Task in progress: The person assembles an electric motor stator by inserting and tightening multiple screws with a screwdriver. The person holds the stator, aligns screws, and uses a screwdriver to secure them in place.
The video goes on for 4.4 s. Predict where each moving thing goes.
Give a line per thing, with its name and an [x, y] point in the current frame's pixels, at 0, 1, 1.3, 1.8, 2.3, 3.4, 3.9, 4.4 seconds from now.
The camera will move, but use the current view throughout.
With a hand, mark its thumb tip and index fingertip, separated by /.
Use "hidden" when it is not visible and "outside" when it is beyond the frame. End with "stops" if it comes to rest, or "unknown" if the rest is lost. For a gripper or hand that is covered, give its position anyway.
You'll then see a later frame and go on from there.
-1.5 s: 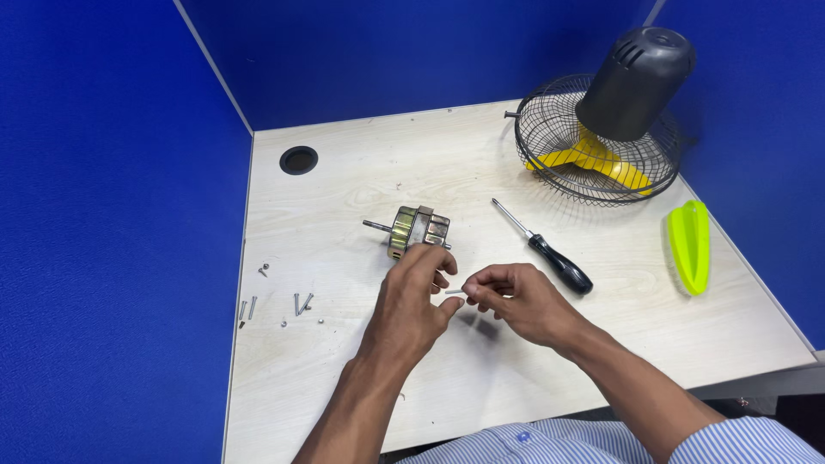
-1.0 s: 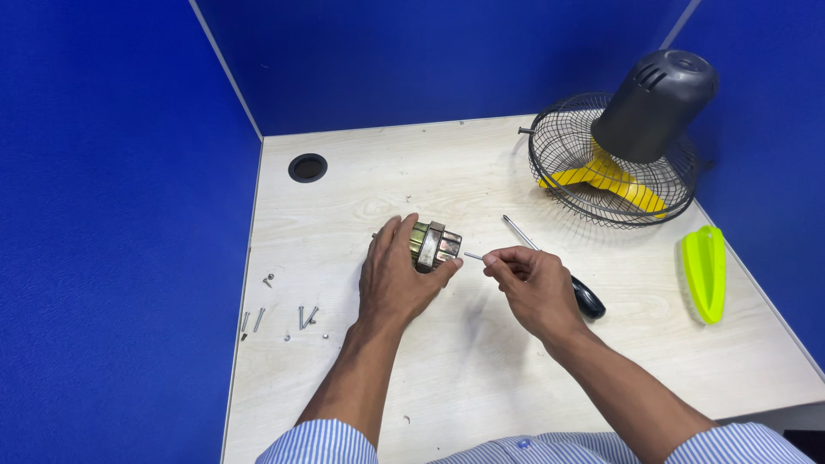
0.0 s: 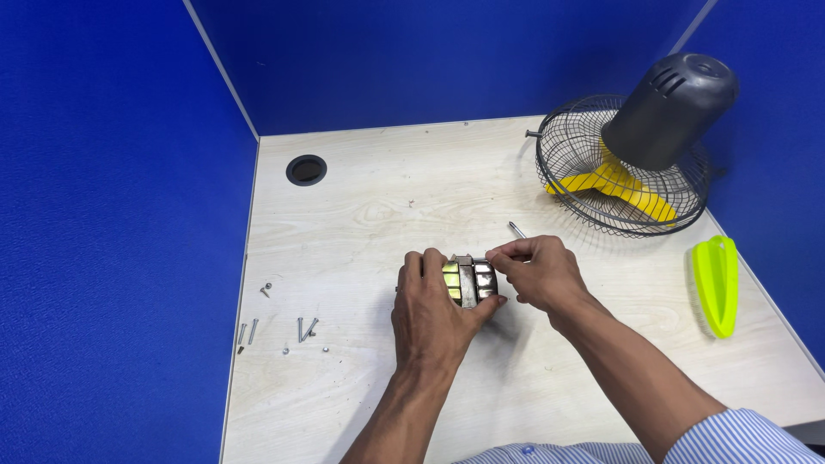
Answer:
small metal nut: [325, 349] [325, 349] [325, 349] [325, 349] [325, 349] [333, 305] hidden hidden
left hand: [501, 307]/[449, 270] [500, 307]/[453, 266] [412, 293]/[382, 272] [310, 352]/[284, 335] [305, 352]/[295, 344] [331, 320]/[328, 306] [443, 258]/[437, 229] [441, 259]/[439, 234]
right hand: [489, 259]/[492, 268] [485, 266]/[475, 270] stops

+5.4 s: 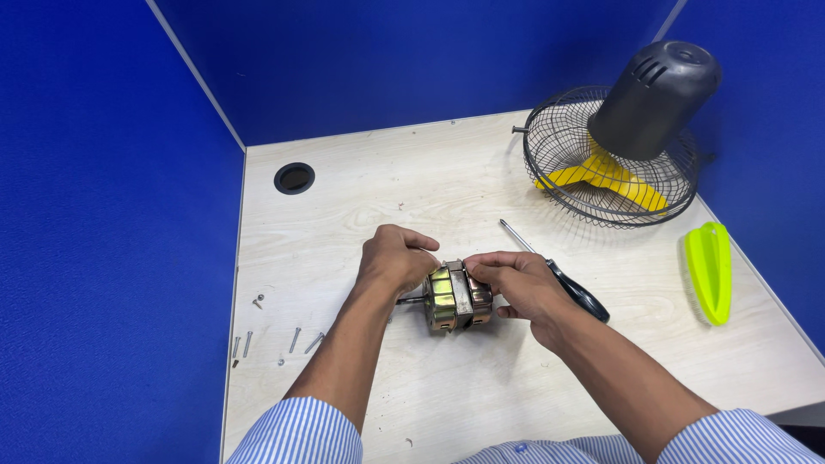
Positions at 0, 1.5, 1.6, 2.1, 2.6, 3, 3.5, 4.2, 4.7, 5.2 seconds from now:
left hand: [438, 271]/[434, 254] [442, 270]/[433, 260] [440, 272]/[434, 261] [438, 279]/[438, 262] [439, 280]/[440, 270] [437, 275]/[440, 255] [490, 316]/[447, 256] [483, 306]/[453, 256] [447, 252]/[442, 241] [432, 233]/[431, 232]

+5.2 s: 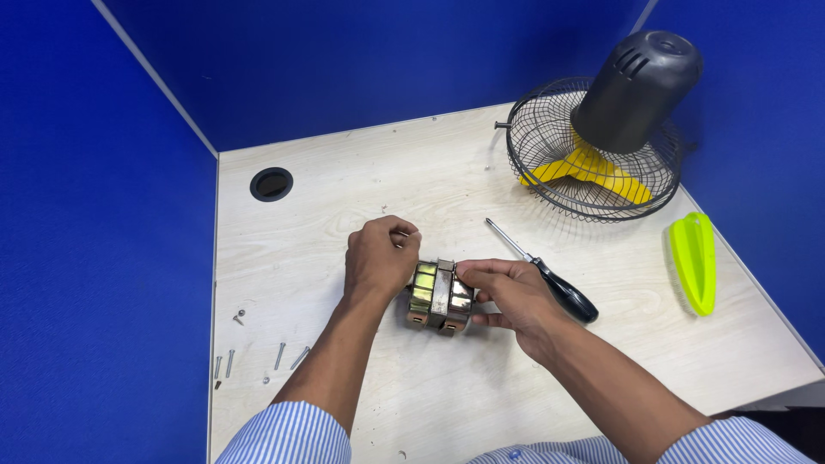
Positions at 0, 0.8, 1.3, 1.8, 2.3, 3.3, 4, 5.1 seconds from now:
left hand: [415, 239]/[415, 237] [405, 277]/[385, 264] [358, 334]/[339, 316] [344, 401]/[326, 380] [382, 341]/[370, 327] [406, 250]/[397, 238] [416, 258]/[410, 240] [413, 260]/[413, 239]
right hand: [461, 272]/[450, 278] [461, 273]/[452, 278] [492, 277]/[490, 284] [481, 333]/[484, 332] [480, 337]/[482, 335] [534, 288]/[548, 261] [551, 299]/[546, 280] [547, 307]/[542, 288]

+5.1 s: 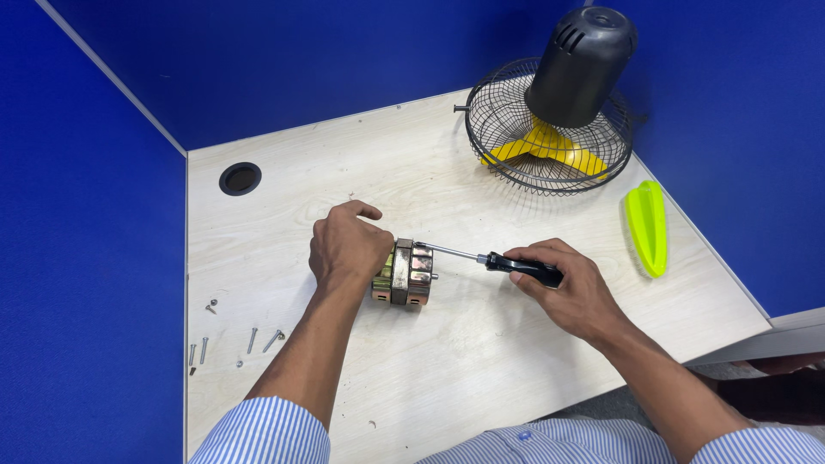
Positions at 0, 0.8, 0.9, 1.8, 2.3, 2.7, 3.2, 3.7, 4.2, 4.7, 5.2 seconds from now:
metal electric motor with shaft: [402, 273] [401, 275] [401, 274] [400, 274] [398, 275] [398, 274] [400, 276] [397, 275] [391, 264] stops
black-handled screwdriver: [503, 263] [500, 262] [502, 262] [502, 251] [503, 254] [502, 253] [499, 253] [497, 255] [490, 257] stops
long silver screw: [415, 245] [413, 245] [413, 245] [410, 244] [410, 244] [410, 245] [409, 246] [408, 248] [404, 237] stops
left hand: [379, 244]/[379, 224] [379, 246]/[372, 224] [379, 248]/[370, 222] [378, 246]/[364, 223] [376, 246]/[362, 222] [377, 248]/[360, 222] [376, 256]/[363, 226] [430, 280]/[369, 238] [425, 269]/[372, 234] [413, 249]/[372, 231] [410, 247]/[369, 231]
right hand: [512, 282]/[507, 265] [510, 281]/[505, 265] [511, 280]/[506, 263] [511, 272]/[504, 252] [514, 272]/[507, 252] [513, 272]/[506, 251] [507, 273]/[514, 248] [506, 271]/[514, 255] [508, 256]/[504, 264] [501, 259]/[501, 263] [507, 251]/[499, 268]

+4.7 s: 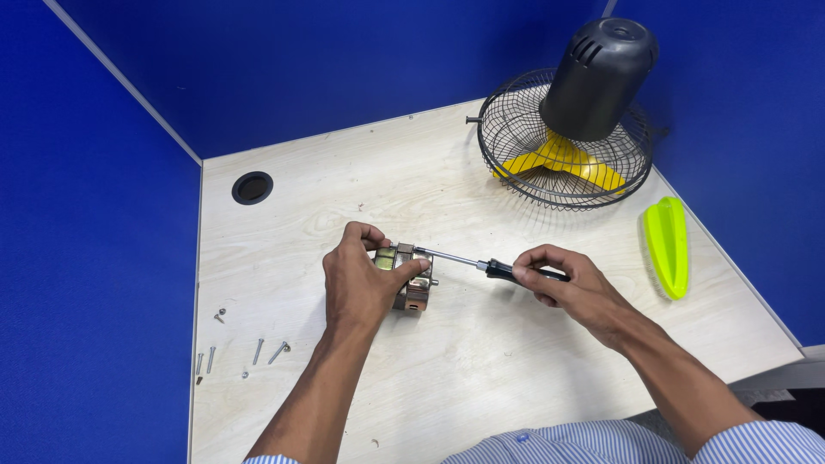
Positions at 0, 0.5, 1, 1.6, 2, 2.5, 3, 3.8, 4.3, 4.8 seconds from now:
left hand: [424, 265]/[384, 246] [422, 263]/[380, 246] [379, 245]/[364, 230] [378, 246]/[366, 233] [379, 251]/[362, 235] stops
right hand: [514, 276]/[514, 280] [520, 268]/[512, 285] [506, 284]/[510, 284] [507, 282]/[511, 285] [508, 282]/[512, 288] [509, 273]/[511, 292] [504, 290]/[515, 287] [501, 281]/[499, 295] [500, 276]/[504, 301] [502, 295]/[512, 286]

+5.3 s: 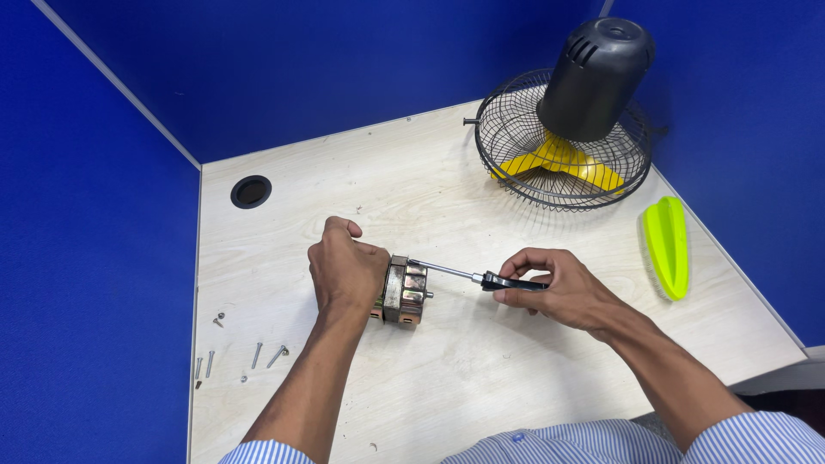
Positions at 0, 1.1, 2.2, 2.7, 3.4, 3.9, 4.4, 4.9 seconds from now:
metal electric motor with shaft: [396, 291] [395, 291] [396, 298] [397, 299] [396, 300] [393, 300] [393, 264] [397, 260]
long silver screw: [409, 262] [408, 262] [407, 267] [409, 268] [408, 270] [406, 269] [412, 240] [412, 237]
left hand: [375, 257]/[358, 236] [378, 260]/[346, 239] [380, 265]/[355, 239] [384, 265]/[355, 240] [382, 264]/[360, 243] [378, 262]/[363, 240] [391, 225]/[380, 217] [416, 249]/[390, 229]
right hand: [497, 302]/[503, 289] [498, 287]/[497, 291] [497, 305]/[495, 287] [495, 289]/[487, 283] [495, 296]/[493, 290] [492, 302]/[490, 299] [491, 284]/[485, 300] [492, 284]/[491, 305]

